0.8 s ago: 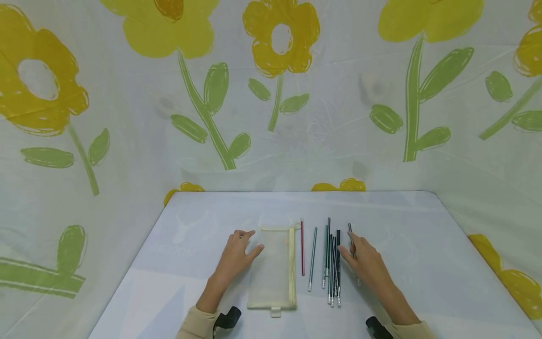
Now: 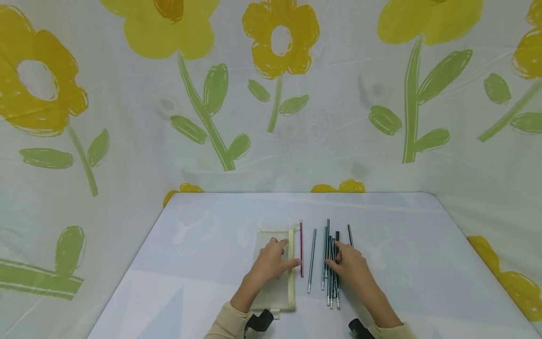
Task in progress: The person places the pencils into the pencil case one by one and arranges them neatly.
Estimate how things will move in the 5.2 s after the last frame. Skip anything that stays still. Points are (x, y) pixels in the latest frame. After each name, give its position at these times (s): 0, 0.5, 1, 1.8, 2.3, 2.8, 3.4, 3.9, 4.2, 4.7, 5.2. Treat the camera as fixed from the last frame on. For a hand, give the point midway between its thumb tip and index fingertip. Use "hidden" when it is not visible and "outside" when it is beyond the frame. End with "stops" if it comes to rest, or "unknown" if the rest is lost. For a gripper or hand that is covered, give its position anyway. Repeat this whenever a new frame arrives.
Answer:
pale yellow mesh pencil case: (273, 269) (272, 269) (273, 268) (272, 259) (273, 257) (275, 256) (277, 255) (278, 256) (277, 256) (273, 256) (271, 254)
dark pencil with silver end: (335, 271) (335, 271) (335, 272) (324, 257) (312, 253) (301, 253) (297, 252) (293, 254) hidden hidden hidden
left hand: (292, 251) (289, 254) (288, 252) (285, 242) (283, 239) (284, 238) (286, 236) (287, 237) (286, 237) (281, 236) (279, 236)
right hand: (330, 253) (330, 256) (330, 255) (322, 240) (310, 236) (298, 239) (294, 237) (294, 237) (294, 237) (296, 238) (300, 237)

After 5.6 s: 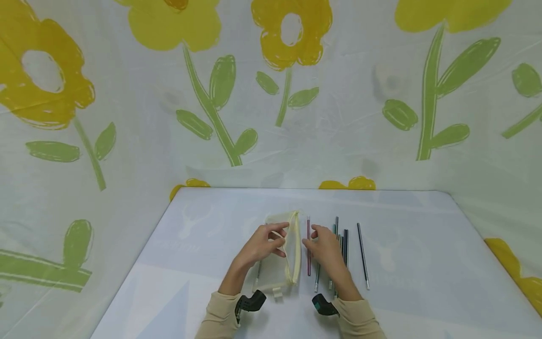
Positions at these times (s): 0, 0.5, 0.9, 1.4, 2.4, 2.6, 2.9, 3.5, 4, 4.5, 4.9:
red pencil: (309, 247) (309, 247) (309, 247) (309, 247) (312, 245) (311, 245) (311, 243) (307, 242) (300, 246) stops

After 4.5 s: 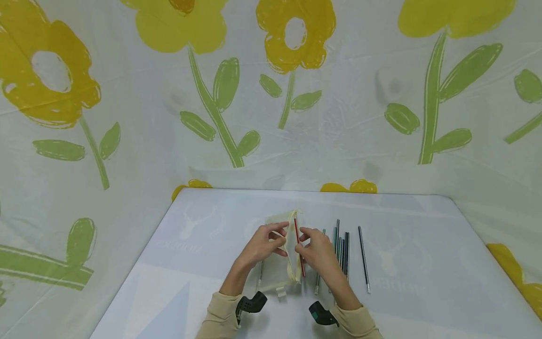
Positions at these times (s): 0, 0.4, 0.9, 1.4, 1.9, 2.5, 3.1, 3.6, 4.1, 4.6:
right hand: (297, 239) (297, 239) (294, 238) (294, 241) (306, 239) (334, 240) (353, 240) (360, 244) stops

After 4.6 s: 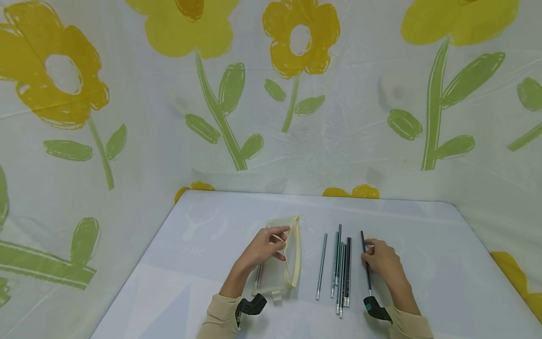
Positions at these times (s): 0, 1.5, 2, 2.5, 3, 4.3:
dark pencil with silver end: (366, 263) (364, 260) (355, 257) (343, 257) (324, 257) (299, 252)
right hand: (366, 250) (363, 246) (354, 243) (342, 242) (322, 242) (298, 237)

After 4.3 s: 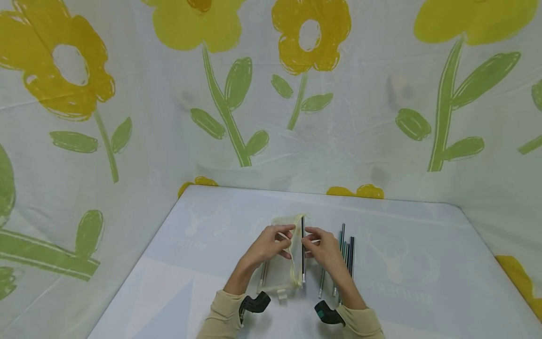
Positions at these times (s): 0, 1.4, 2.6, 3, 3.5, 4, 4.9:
right hand: (302, 236) (315, 235) (352, 249) (356, 252) stops

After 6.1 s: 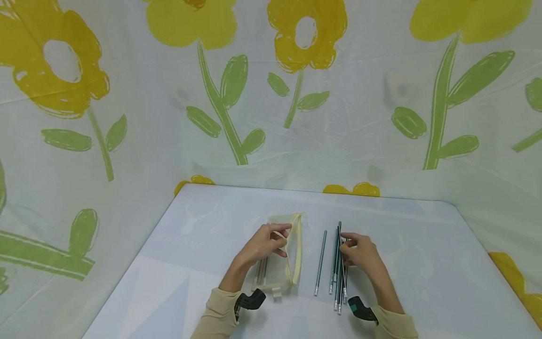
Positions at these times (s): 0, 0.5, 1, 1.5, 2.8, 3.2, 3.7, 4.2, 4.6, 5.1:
dark pencil with silver end: (342, 261) (326, 258) (307, 253) (297, 251) hidden hidden hidden hidden hidden hidden
right hand: (342, 242) (326, 238) (306, 234) (296, 232) (295, 231) (304, 237) (314, 241) (320, 243) (317, 254) (320, 251)

